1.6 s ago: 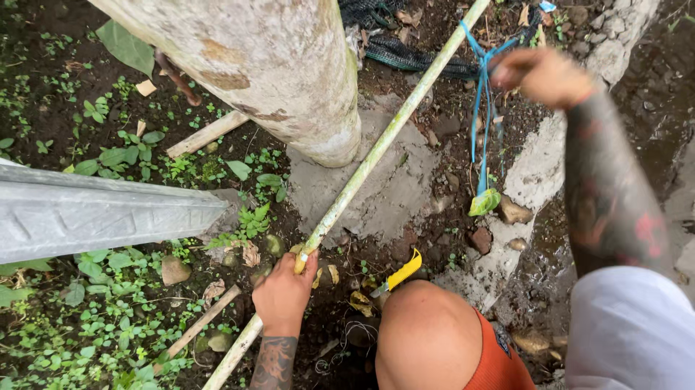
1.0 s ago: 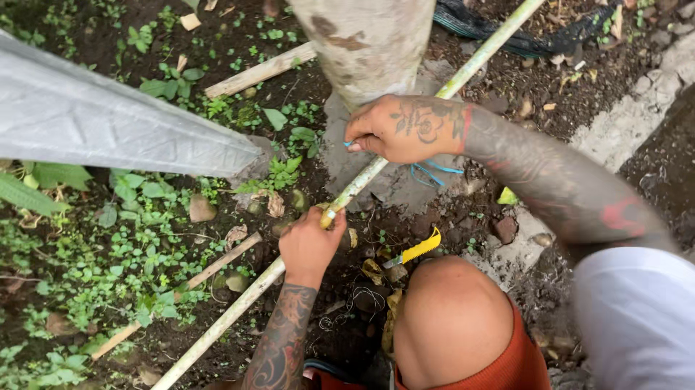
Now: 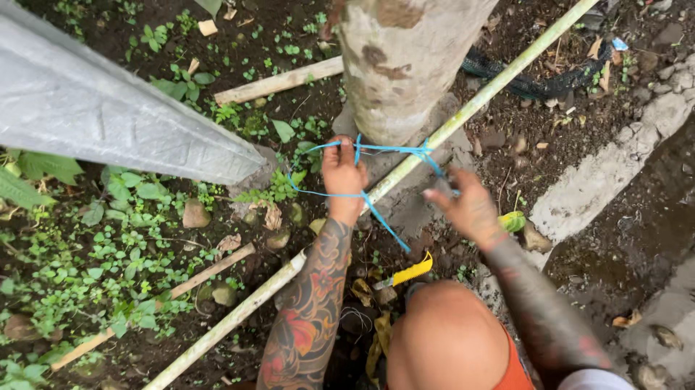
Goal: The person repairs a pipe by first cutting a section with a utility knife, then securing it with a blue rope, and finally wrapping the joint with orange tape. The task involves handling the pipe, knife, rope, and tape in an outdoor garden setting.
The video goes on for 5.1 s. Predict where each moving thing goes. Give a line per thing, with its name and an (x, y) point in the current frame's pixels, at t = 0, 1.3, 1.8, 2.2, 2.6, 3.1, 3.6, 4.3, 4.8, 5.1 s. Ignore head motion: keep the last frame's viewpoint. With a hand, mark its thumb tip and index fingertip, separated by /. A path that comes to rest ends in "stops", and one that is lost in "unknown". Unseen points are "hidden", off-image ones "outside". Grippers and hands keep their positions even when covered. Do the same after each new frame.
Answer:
blue plastic rope: (375, 148) (418, 129) (435, 115) (428, 101) (374, 112) (422, 109) (389, 39) (378, 52) (390, 34) (385, 15)
left hand: (342, 137)/(347, 140) outside outside (361, 97)/(354, 81) (348, 114)/(355, 113) (327, 53)/(312, 49) (379, 27)/(367, 30) (372, 41)/(371, 46) (385, 29)/(383, 33) (370, 24)/(364, 17)
right hand: (423, 185)/(444, 152) (401, 12)/(388, 5) (394, 15)/(385, 7) (391, 21)/(385, 13) (389, 22)/(389, 14) (386, 22)/(390, 15) (375, 17)/(393, 9) outside/(382, 6) outside (410, 5)/outside

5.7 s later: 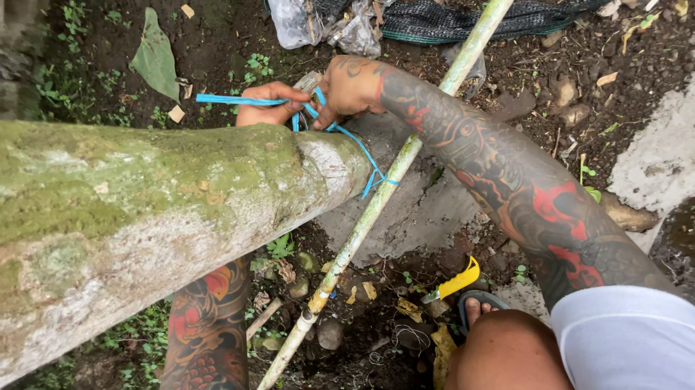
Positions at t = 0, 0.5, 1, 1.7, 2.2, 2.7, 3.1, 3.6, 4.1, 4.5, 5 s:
blue plastic rope: (315, 114) (326, 126) (284, 134) (366, 142) (362, 142) (324, 178) (322, 159) (344, 141) (312, 133) (318, 128) (319, 122)
left hand: (299, 104)/(303, 98) (282, 130)/(298, 121) (276, 138)/(277, 120) (276, 158)/(274, 133) (294, 173)/(290, 144) (318, 178)/(323, 162) (312, 161)/(308, 152) (323, 107)/(332, 106) (303, 98)/(320, 107) (297, 85)/(310, 93) (316, 101)/(312, 103)
right hand: (315, 130)/(337, 115) (299, 106)/(307, 119) (297, 75)/(319, 76) (310, 84)/(317, 89) (286, 56)/(295, 67) (311, 100)/(332, 106) (292, 36)/(314, 64) (292, 66)/(308, 74) (282, 92)/(259, 64) (324, 101)/(322, 75) (327, 93)/(328, 85)

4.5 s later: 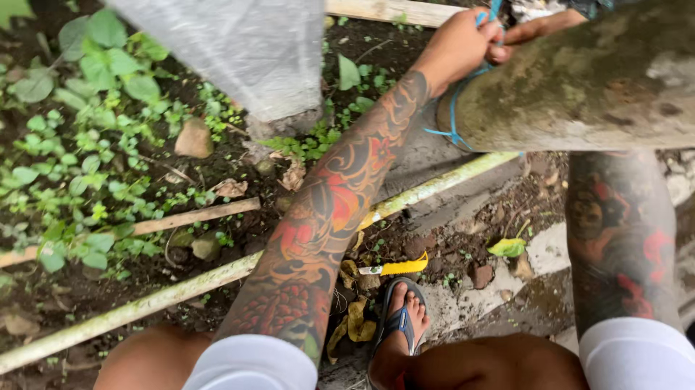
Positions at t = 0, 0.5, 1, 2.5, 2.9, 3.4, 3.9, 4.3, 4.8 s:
blue plastic rope: (472, 76) (470, 70) (470, 65) (474, 57) (458, 66) (470, 63) (474, 60) (485, 46) (422, 104)
yellow utility knife: (400, 268) (400, 268) (400, 268) (400, 268) (400, 268) (409, 274) (485, 82) (483, 61) (504, 75)
left hand: (499, 24)/(494, 41) (478, 51)/(468, 48) (471, 40)/(467, 49) (405, 60)/(417, 31) (376, 45)/(375, 10) (458, 52)/(459, 48) (451, 58)/(449, 60) (451, 52)/(457, 49) (448, 22)/(450, 14)
right hand: (512, 63)/(510, 40) (509, 59)/(493, 51) (512, 43)/(500, 37) (519, 90)/(515, 83) (433, 293)/(431, 255) (416, 287)/(413, 262) (464, 126)/(482, 119) (464, 103)/(471, 109) (470, 108)/(475, 136)

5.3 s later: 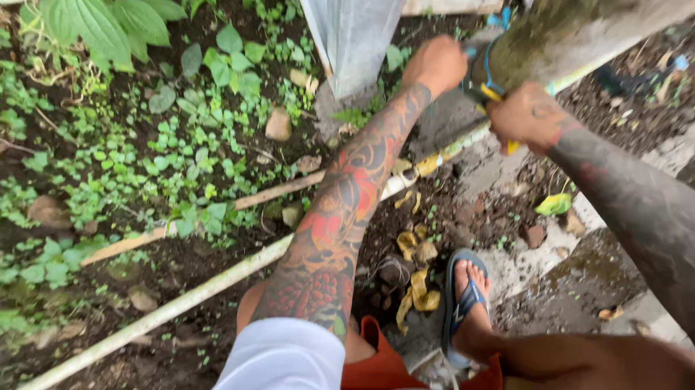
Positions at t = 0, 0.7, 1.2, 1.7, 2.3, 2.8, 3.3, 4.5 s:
long white pipe: (427, 166) (427, 166) (427, 166) (427, 166) (378, 180) (376, 178) (381, 176) (405, 194)
yellow utility knife: (491, 97) (415, 79) (505, 238) (460, 241) (477, 248) stops
short blue rope offcut: (469, 52) (421, 186) (394, 259) (403, 254) stops
left hand: (464, 60)/(452, 64) outside (430, 296)/(429, 286) (381, 255)/(376, 232) (365, 207)/(356, 207) (363, 188)/(361, 191) (376, 190)/(362, 188) (300, 256)/(275, 222)
right hand: (487, 107)/(495, 131) (440, 123)/(446, 128) (522, 261)/(512, 242) (466, 228)/(465, 209) (389, 180)/(396, 170) (391, 185)/(397, 177) (394, 179)/(403, 173) (411, 240)/(403, 236)

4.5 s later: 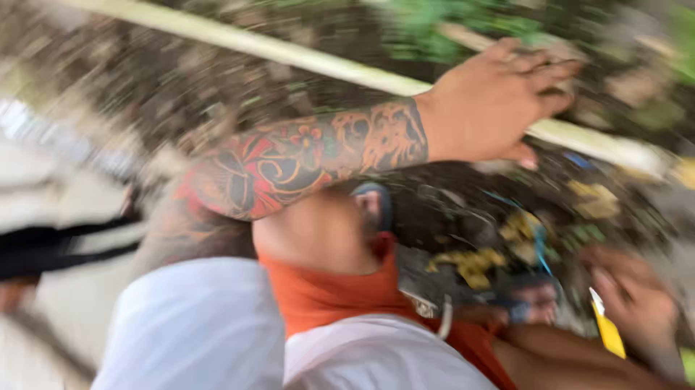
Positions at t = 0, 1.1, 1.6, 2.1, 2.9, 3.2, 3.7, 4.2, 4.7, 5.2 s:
orange tape roll: hidden hidden (167, 124) (678, 373) (599, 375) (602, 337) (597, 302) (609, 329) (616, 347) (594, 346)
right hand: (589, 264)/(588, 253) (568, 256)/(577, 228) (616, 289)/(633, 232) outside outside/(656, 389) outside/(642, 359) outside/(630, 348) (588, 377)/(583, 333) outside/(667, 383) (569, 388)/(630, 365)

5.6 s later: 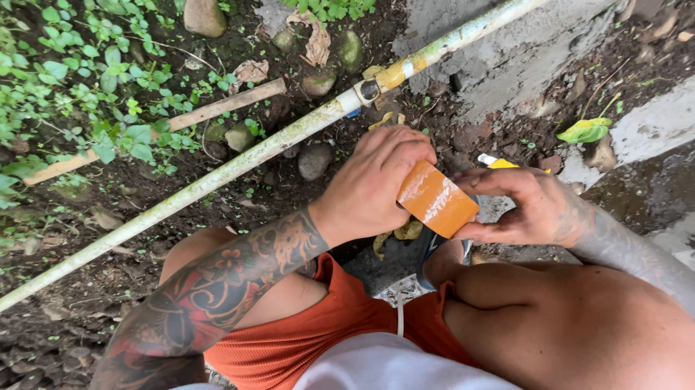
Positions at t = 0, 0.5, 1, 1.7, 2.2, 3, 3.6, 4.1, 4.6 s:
orange tape roll: (437, 199) (435, 206) (441, 188) (437, 182) (461, 218) (416, 105) (333, 86) (298, 95) (311, 67)
left hand: (412, 197)/(426, 159) (408, 201)/(434, 162) (418, 196)/(419, 147) (410, 185)/(413, 144) (421, 275)/(433, 215) (444, 177)/(452, 131) (413, 193)/(337, 121) (420, 183)/(342, 110) (416, 154)/(319, 60)
right hand: (469, 242)/(484, 187) (456, 241)/(463, 198) (475, 214)/(456, 173) (459, 215)/(439, 179) (489, 219)/(460, 171) (517, 183)/(491, 67) (441, 199)/(454, 196) (457, 193)/(434, 179) (404, 148)/(398, 80)

